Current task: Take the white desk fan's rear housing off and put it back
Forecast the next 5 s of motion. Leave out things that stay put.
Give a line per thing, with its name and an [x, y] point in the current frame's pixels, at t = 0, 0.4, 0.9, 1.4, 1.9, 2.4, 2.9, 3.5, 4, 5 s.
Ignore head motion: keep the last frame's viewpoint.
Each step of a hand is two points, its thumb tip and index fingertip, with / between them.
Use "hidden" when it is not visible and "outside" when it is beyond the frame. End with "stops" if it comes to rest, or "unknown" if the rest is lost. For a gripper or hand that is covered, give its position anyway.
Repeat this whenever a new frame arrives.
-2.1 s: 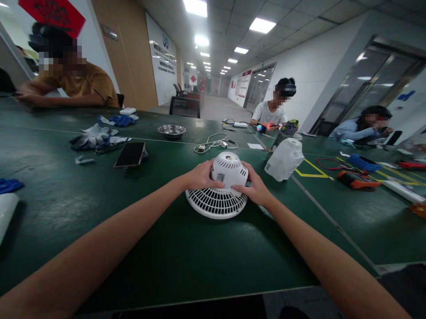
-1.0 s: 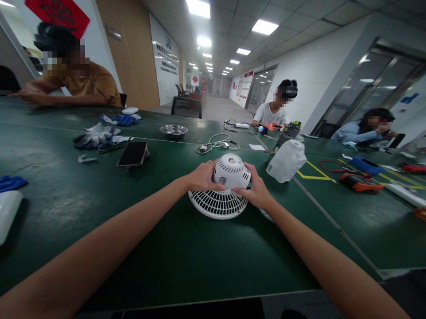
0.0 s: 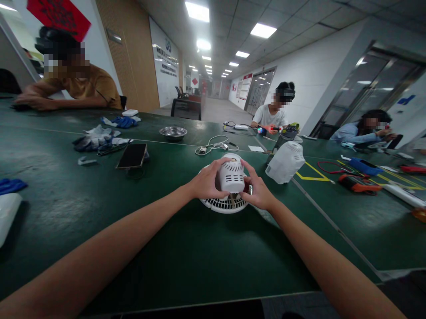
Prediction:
white fan grille with motor: [224, 198] [224, 199] [225, 199] [225, 192] [227, 196] [232, 203] [232, 202] [234, 203] [232, 205] [224, 186]
white rear housing with label: [231, 174] [230, 174] [230, 173] [224, 168] [227, 172] [233, 176] [232, 175] [237, 176] [235, 178] [237, 169]
left hand: [227, 194]/[231, 159] [227, 194]/[230, 160] [225, 193]/[228, 160] [218, 185]/[216, 152] [221, 188]/[222, 155] [226, 199]/[229, 157] [226, 198]/[229, 156] [230, 196]/[233, 157] [224, 199]/[232, 159] [209, 168]/[208, 156]
right hand: [238, 194]/[241, 160] [239, 195]/[239, 162] [238, 193]/[240, 161] [243, 179]/[245, 160] [245, 179]/[242, 167] [237, 191]/[243, 160] [235, 191]/[243, 158] [233, 200]/[246, 161] [236, 202]/[243, 166] [250, 177]/[254, 155]

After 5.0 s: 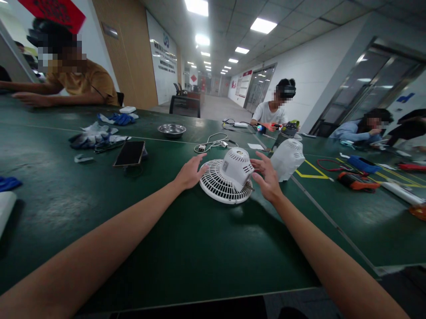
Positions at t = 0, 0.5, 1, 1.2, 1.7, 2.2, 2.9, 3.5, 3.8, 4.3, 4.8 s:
white fan grille with motor: [224, 184] [224, 184] [225, 170] [224, 170] [224, 171] [216, 166] stops
white rear housing with label: [237, 167] [238, 167] [241, 178] [242, 178] [263, 164] [261, 170] [261, 170] [261, 170] [271, 169] stops
stack of white housings: [287, 159] [287, 159] [287, 159] [287, 159] [287, 159] [290, 158] [299, 151] [274, 152] [289, 152] [285, 156] [287, 156]
left hand: [208, 166]/[208, 154] [207, 165]/[207, 163] [206, 160]/[207, 165] [209, 166]/[207, 166] [209, 165]/[206, 165] [203, 163]/[200, 162] stops
right hand: [250, 175]/[254, 153] [238, 183]/[249, 157] [243, 172]/[235, 174] [242, 172]/[235, 173] [259, 172]/[269, 158] [275, 163]/[285, 154] [283, 160]/[300, 162] [264, 164]/[280, 159] [278, 161]/[295, 159] [283, 160]/[303, 154] [284, 159]/[303, 151]

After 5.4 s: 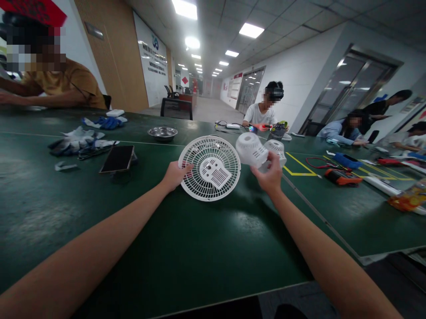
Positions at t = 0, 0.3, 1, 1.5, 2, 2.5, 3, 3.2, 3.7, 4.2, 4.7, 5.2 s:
white fan grille with motor: [209, 168] [210, 169] [210, 169] [212, 167] [207, 180] [204, 189] [204, 189] [204, 189] [205, 190] [205, 192] [207, 194] [208, 196]
white rear housing: [252, 150] [238, 166] [233, 165] [233, 165] [233, 165] [233, 165] [234, 167] [236, 166] [233, 158] [215, 169] [219, 169] [219, 171]
left hand: [194, 165]/[193, 166] [195, 165]/[193, 165] [195, 164]/[193, 166] [191, 159]/[191, 165] [188, 158]/[193, 167] [194, 167]/[195, 165] [193, 166]/[195, 165] [194, 167]/[195, 165] [194, 166]/[195, 166] [194, 165]/[195, 166] [204, 179]/[213, 166] [210, 183]/[213, 171]
right hand: [252, 166]/[267, 152] [238, 176]/[247, 167] [233, 170]/[224, 176] [233, 169]/[224, 173] [229, 179]/[238, 169] [232, 178]/[237, 165] [238, 180]/[242, 162] [239, 177]/[245, 163] [244, 166]/[242, 162] [225, 187]/[230, 160] stops

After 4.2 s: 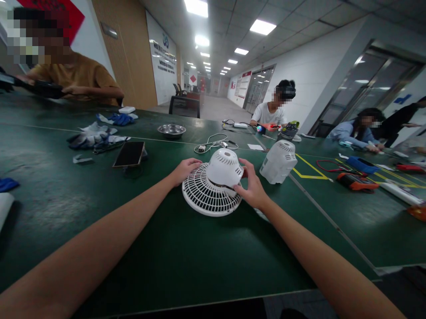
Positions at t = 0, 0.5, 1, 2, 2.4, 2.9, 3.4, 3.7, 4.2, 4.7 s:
white fan grille with motor: [212, 191] [215, 193] [215, 195] [215, 197] [215, 197] [223, 193] [224, 196] [225, 196] [226, 195] [224, 184]
white rear housing: [224, 168] [228, 168] [228, 170] [229, 171] [229, 172] [231, 172] [230, 172] [230, 172] [233, 172] [236, 166]
left hand: [202, 163]/[203, 164] [212, 178]/[221, 165] [219, 182]/[221, 170] [221, 185]/[222, 168] [222, 186]/[222, 169] [221, 184]/[226, 157] [225, 191]/[230, 155] [225, 190]/[229, 157] [231, 190]/[229, 154] [208, 165]/[209, 161]
right hand: [233, 186]/[240, 160] [232, 185]/[239, 160] [234, 185]/[239, 159] [231, 186]/[237, 163] [231, 186]/[237, 163] [236, 187]/[243, 157] [238, 192]/[239, 161] [239, 192]/[238, 161] [235, 190]/[242, 158] [240, 182]/[248, 158]

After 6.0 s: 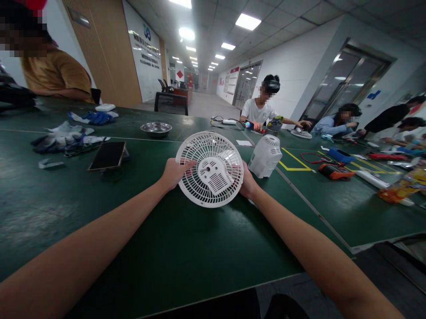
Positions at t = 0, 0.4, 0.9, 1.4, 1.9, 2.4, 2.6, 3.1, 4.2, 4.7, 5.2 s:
white fan grille with motor: [210, 169] [201, 166] stops
stack of white housings: [265, 157] [265, 157] [268, 154] [265, 153] [265, 153] [264, 153] [263, 151] [274, 139] [270, 150] [272, 153] [272, 153]
white rear housing: hidden [241, 165] [243, 166] [243, 166] [243, 166] [243, 166] [243, 166] [243, 166] [258, 166] stops
left hand: [196, 163]/[193, 163] [189, 161]/[186, 162] stops

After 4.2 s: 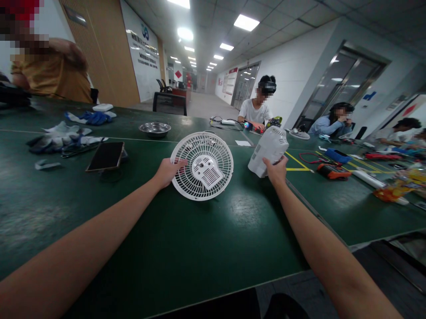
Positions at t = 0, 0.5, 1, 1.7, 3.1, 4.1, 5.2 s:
white fan grille with motor: [202, 167] [201, 167] [202, 167] [202, 166] [203, 166] [210, 164] [203, 186]
stack of white housings: [269, 151] [271, 153] [271, 154] [263, 160] stops
white rear housing: hidden [279, 143] [279, 143] [264, 143] [238, 163] stops
left hand: [187, 162]/[186, 162] [187, 162]/[186, 163] [187, 161]/[186, 162] [188, 161]/[187, 162] [188, 160]/[187, 162] [178, 150]/[188, 161] [191, 161]/[192, 162]
right hand: [265, 159]/[279, 155] [271, 156]/[286, 150] [271, 155]/[285, 150] [258, 158]/[277, 144] [227, 167]/[217, 176] [225, 167]/[219, 168] [220, 182]/[221, 172]

